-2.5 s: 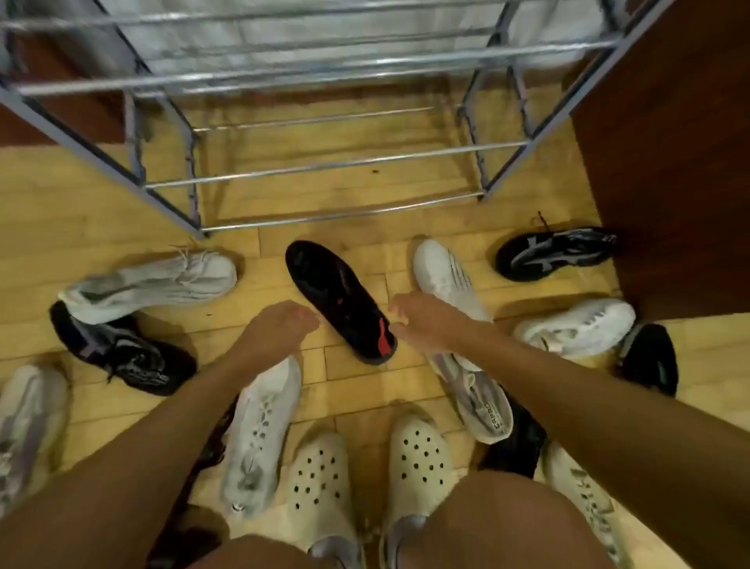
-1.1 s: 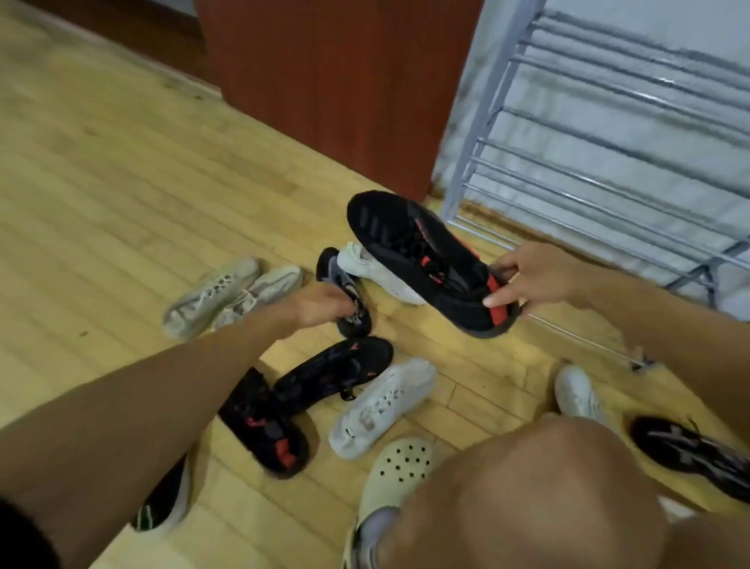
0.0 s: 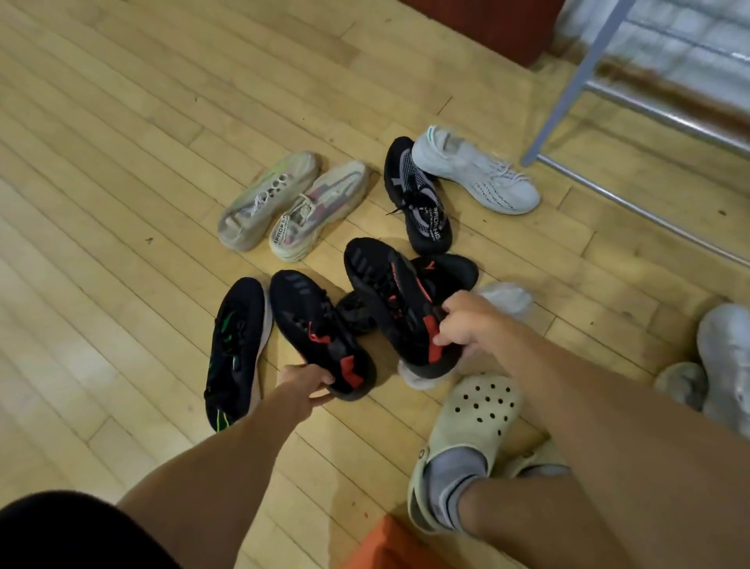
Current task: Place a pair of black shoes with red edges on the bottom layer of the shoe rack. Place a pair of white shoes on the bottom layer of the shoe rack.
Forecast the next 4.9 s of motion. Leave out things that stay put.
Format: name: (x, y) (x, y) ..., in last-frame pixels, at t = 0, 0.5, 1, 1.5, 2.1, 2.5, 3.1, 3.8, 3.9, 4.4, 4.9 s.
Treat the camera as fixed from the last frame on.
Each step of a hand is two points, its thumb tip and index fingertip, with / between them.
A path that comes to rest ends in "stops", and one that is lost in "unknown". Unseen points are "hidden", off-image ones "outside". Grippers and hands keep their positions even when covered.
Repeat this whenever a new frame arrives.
black shoe with red accents: (402, 307) (518, 258) (692, 275) (691, 200) (662, 161) (670, 155) stops
black shoe with red accents: (321, 333) (382, 253) (546, 227) (615, 166) (612, 135) (619, 133) stops
white shoe with black label: (498, 303) (498, 303) (498, 303) (498, 303) (498, 303) (498, 303) (498, 303) (597, 283) (620, 280) outside outside
left hand: (330, 389)/(327, 375) (364, 319)/(362, 291) (533, 240)/(524, 239) (595, 179)/(590, 157) (584, 151)/(579, 132) (592, 143)/(582, 135) (540, 257)/(527, 258) (605, 260)/(609, 208) (633, 263)/(609, 216) outside outside
right hand: (431, 343)/(439, 331) (593, 290)/(575, 271) (735, 333)/(727, 322) (678, 250)/(688, 234) (652, 203)/(654, 190) (649, 215)/(648, 206) (527, 301)/(533, 296) (694, 284)/(700, 267) (733, 288)/outside outside outside

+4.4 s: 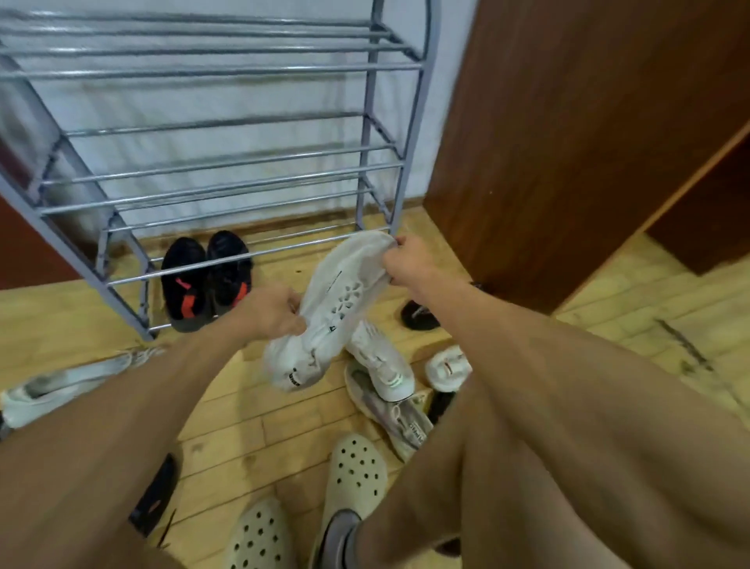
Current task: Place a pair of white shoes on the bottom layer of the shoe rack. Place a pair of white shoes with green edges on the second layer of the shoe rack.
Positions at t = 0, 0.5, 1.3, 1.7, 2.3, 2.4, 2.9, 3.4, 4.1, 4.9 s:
white shoe with black label: (332, 309) (423, 244) (411, 302) (363, 320) (317, 275) (314, 266) (314, 264) (314, 262) (312, 253) (312, 253)
white shoe with black label: (449, 367) (449, 367) (472, 345) (423, 322) (355, 266) (350, 256) (347, 251) stops
white shoe with green accents: (381, 358) (381, 358) (381, 358) (381, 358) (381, 358) (381, 358) (381, 358) (381, 358) (381, 358) (313, 296)
left hand: (312, 330)/(303, 322) (417, 266)/(416, 249) (412, 316)/(415, 307) (359, 337)/(357, 325) (313, 287)/(310, 277) (310, 276)/(306, 265) (306, 270)/(304, 264) (313, 285)/(316, 282) (327, 297)/(317, 296) (223, 306)/(223, 304)
right hand: (385, 256)/(384, 248) (505, 312)/(502, 313) (455, 371)/(452, 369) (433, 354)/(429, 348) (371, 279)/(371, 277) (365, 268)/(365, 267) (364, 259)/(359, 260) (367, 275)/(369, 266) (371, 335)/(388, 340) (346, 300)/(341, 291)

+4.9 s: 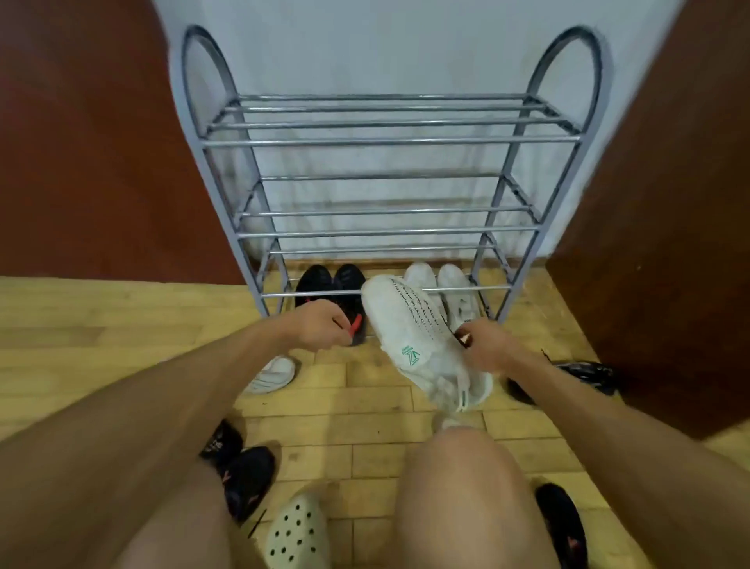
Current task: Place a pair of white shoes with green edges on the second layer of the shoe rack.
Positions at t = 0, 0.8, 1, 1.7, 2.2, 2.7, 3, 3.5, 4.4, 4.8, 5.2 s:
white shoe with green accents: (422, 343) (298, 373) (314, 400) (319, 418) (344, 427) (362, 421) (369, 419) (394, 346) (346, 264) stops
white shoe with green accents: (270, 375) (270, 375) (270, 375) (270, 375) (254, 412) (319, 426) (325, 427) (316, 342) (308, 260) stops
left hand: (351, 339)/(352, 336) (204, 365)/(198, 374) (216, 368)/(218, 359) (203, 369)/(210, 350) (209, 407)/(209, 403) (316, 454)/(314, 455) (315, 470)/(320, 462) (285, 399)/(291, 386) (301, 275)/(298, 274) (300, 272)/(300, 275) (334, 320)/(337, 323)
right hand: (460, 356)/(455, 345) (309, 359)/(317, 364) (324, 382)/(328, 383) (340, 417)/(336, 412) (359, 441)/(363, 443) (363, 460)/(372, 455) (386, 460)/(388, 453) (431, 406)/(418, 388) (355, 283)/(360, 280) (357, 274)/(360, 272) (397, 339)/(402, 334)

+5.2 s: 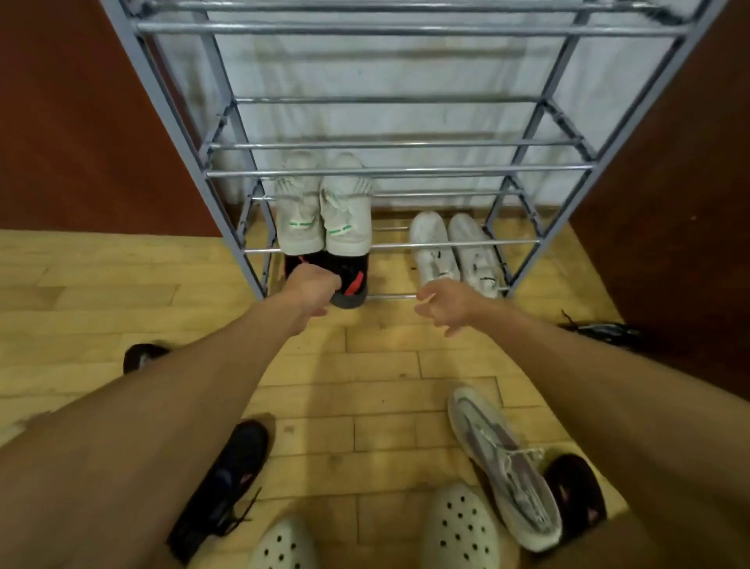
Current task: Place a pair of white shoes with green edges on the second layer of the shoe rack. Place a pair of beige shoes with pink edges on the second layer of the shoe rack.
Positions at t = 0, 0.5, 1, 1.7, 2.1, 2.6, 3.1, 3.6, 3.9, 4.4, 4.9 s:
beige shoe with pink accents: (504, 467) (504, 467) (477, 428) (414, 390) (403, 392) (293, 350) (14, 380) (109, 476) (129, 461) (138, 422) (321, 339)
beige shoe with pink accents: (51, 470) (51, 470) (51, 470) (51, 470) (51, 470) (51, 470) (51, 470) (24, 509) (61, 483) (73, 477) (165, 326)
left hand: (336, 284)/(340, 288) (475, 400)/(473, 409) (446, 402)/(444, 414) (339, 405)/(338, 400) (329, 413)/(328, 406) (210, 364)/(209, 366) outside outside (50, 521)/(39, 552) (64, 529)/(62, 530) (120, 433)/(125, 411)
right hand: (413, 307)/(417, 299) (517, 425)/(524, 422) (487, 421)/(498, 418) (431, 422)/(442, 428) (404, 434)/(405, 435) (318, 375)/(324, 364) (26, 415)/(48, 366) (115, 498)/(126, 465) (136, 491)/(147, 460) (152, 456)/(164, 422) (369, 384)/(368, 343)

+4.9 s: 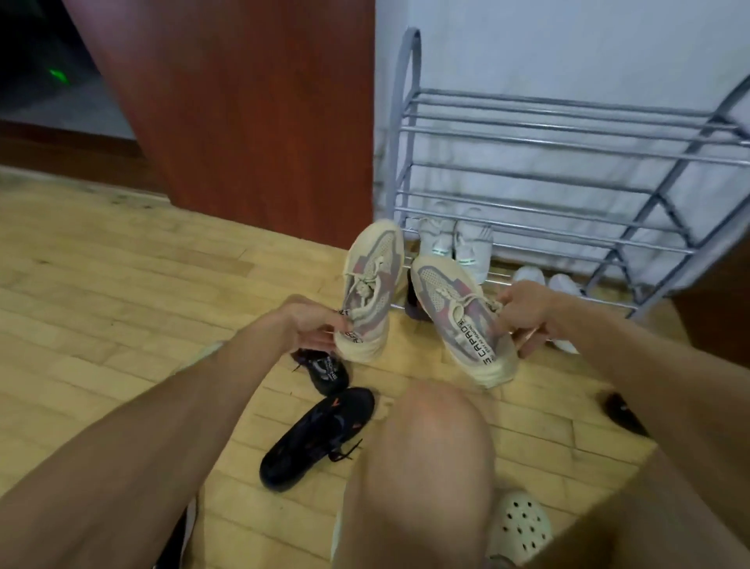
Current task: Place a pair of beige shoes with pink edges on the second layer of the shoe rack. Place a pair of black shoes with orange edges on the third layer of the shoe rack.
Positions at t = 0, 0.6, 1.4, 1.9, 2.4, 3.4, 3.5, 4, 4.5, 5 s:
beige shoe with pink accents: (463, 319) (619, 314) (600, 273) (601, 267) stops
beige shoe with pink accents: (369, 290) (547, 287) (558, 265) stops
black shoe with orange marks: (641, 517) (641, 517) (641, 517) (641, 517) (641, 517) (632, 534) (639, 501) (542, 275) (345, 308) (340, 405)
left hand: (354, 334)/(349, 327) (549, 307)/(533, 305) (560, 278)/(553, 281) (605, 288)/(603, 291) (727, 439)/(720, 438) (651, 496)/(642, 489) (658, 488)/(649, 483) (490, 287)/(484, 266) (265, 350)/(265, 351) (281, 442)/(275, 436)
right hand: (497, 347)/(495, 328) (635, 338)/(627, 331) (617, 273)/(616, 274) (662, 336)/(650, 332) (730, 500)/(717, 490) outside/(668, 566) (673, 546)/(681, 531) (584, 301)/(590, 281) (352, 313)/(363, 310) (336, 392)/(337, 393)

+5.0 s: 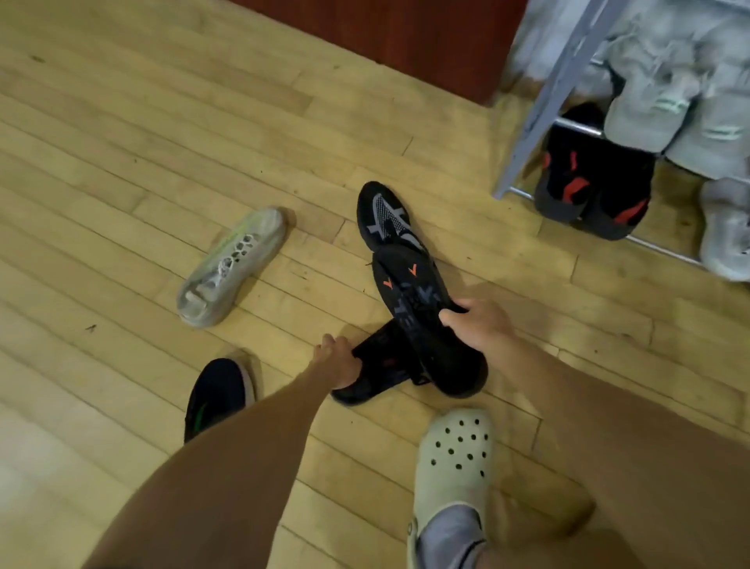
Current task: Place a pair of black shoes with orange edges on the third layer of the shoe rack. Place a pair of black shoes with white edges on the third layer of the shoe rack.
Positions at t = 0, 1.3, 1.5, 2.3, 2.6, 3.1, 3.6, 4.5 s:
black shoe with orange marks: (429, 320) outside outside outside outside outside stops
black shoe with orange marks: (382, 361) (705, 187) outside outside outside stops
black shoe with white pattern: (388, 223) (388, 223) (388, 223) (388, 223) (388, 223) (388, 223) (395, 244) (511, 216)
left hand: (355, 357)/(344, 343) (636, 265)/(632, 253) outside outside outside (549, 26)/(540, 36) (406, 269)/(388, 281) (523, 274)/(523, 264)
right hand: (440, 315)/(436, 311) outside outside outside outside (675, 124)/(668, 141) (481, 294)/(487, 300) (676, 248)/(728, 266)

